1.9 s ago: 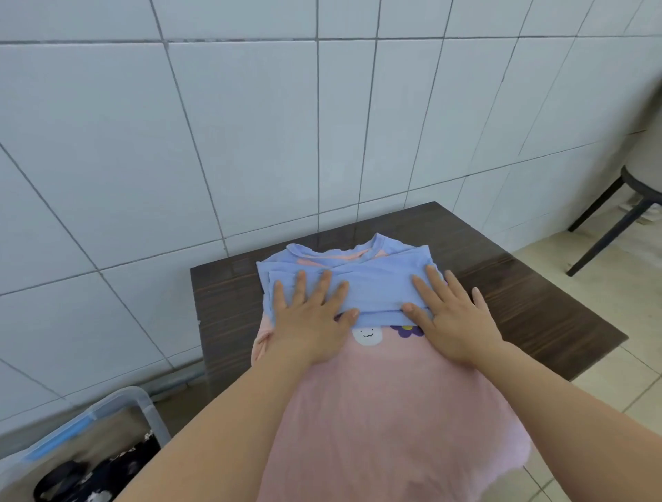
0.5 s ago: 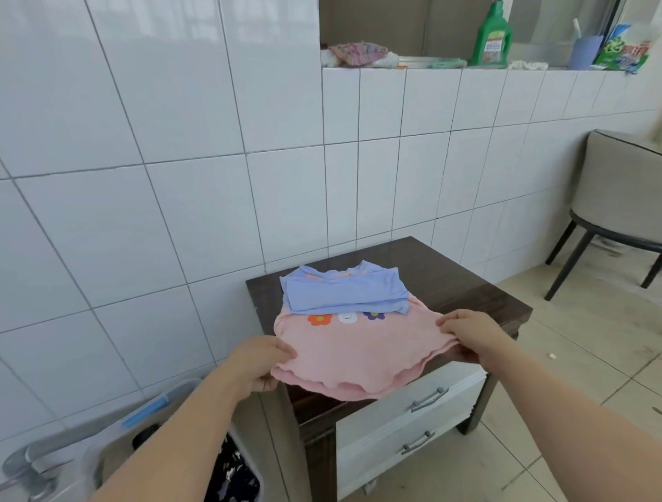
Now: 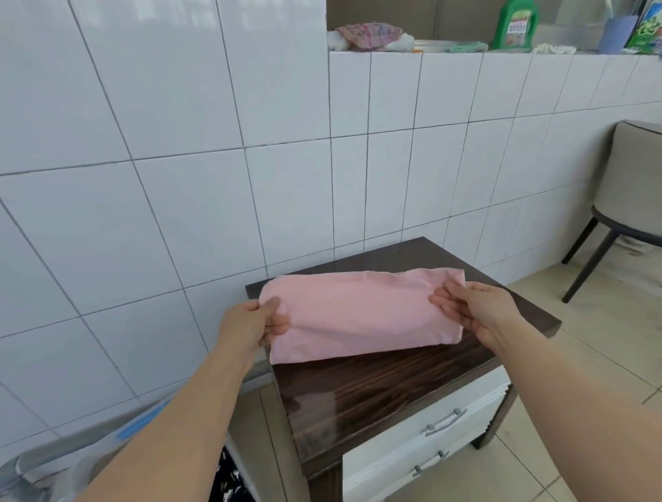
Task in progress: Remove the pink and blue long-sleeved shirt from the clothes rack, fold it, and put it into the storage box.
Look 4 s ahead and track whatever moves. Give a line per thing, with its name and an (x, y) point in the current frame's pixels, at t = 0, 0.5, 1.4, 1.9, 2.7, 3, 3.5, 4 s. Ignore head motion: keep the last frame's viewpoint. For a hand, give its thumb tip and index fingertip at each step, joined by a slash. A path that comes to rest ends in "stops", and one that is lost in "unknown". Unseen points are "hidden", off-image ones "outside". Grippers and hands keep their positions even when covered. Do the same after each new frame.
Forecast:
pink and blue long-sleeved shirt: (364, 315) (350, 309) (361, 336) (373, 365) (363, 348) (360, 363) (329, 337) (153, 399)
left hand: (278, 301)/(280, 308) (307, 285)/(294, 270) (356, 337)/(324, 336) (365, 326)/(349, 324) (312, 361)/(319, 357) (331, 386)/(339, 377) (289, 321)/(280, 334) (70, 451)/(93, 430)
right hand: (443, 287)/(443, 286) (393, 281)/(404, 266) (417, 313)/(448, 301) (396, 343)/(402, 339) (402, 375)/(406, 345) (379, 385)/(407, 385) (350, 328)/(348, 342) (177, 393)/(172, 346)

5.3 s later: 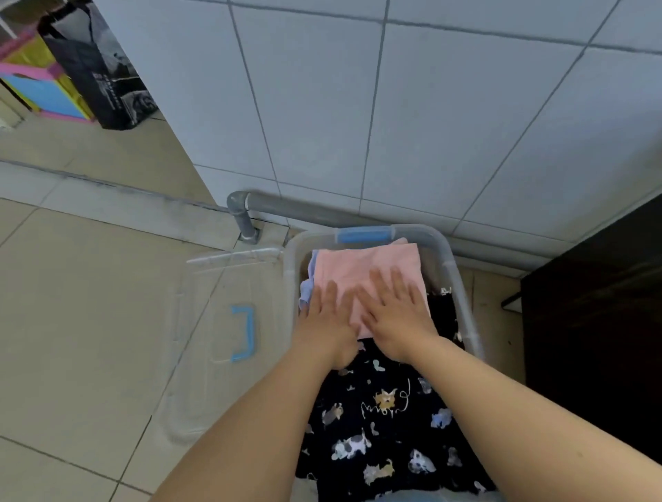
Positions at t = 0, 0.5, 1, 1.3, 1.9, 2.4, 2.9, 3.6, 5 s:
clear plastic lid with blue handle: (225, 336) (225, 336) (225, 336) (227, 338) (197, 299) (181, 277) (413, 306) (378, 351) (380, 360)
left hand: (356, 325)/(346, 282) (320, 283)/(326, 278) (269, 372)/(269, 374) (288, 354)/(292, 355) (218, 319)/(213, 312) (87, 266)/(76, 315) (245, 363)/(266, 329) (290, 378)/(267, 370) (373, 397)/(327, 329)
right hand: (364, 305)/(357, 275) (364, 303)/(357, 281) (314, 320)/(317, 300) (312, 320)/(314, 301) (324, 321)/(329, 299) (414, 317)/(430, 294) (559, 326)/(589, 332) (445, 367)/(477, 361) (417, 393)/(463, 331)

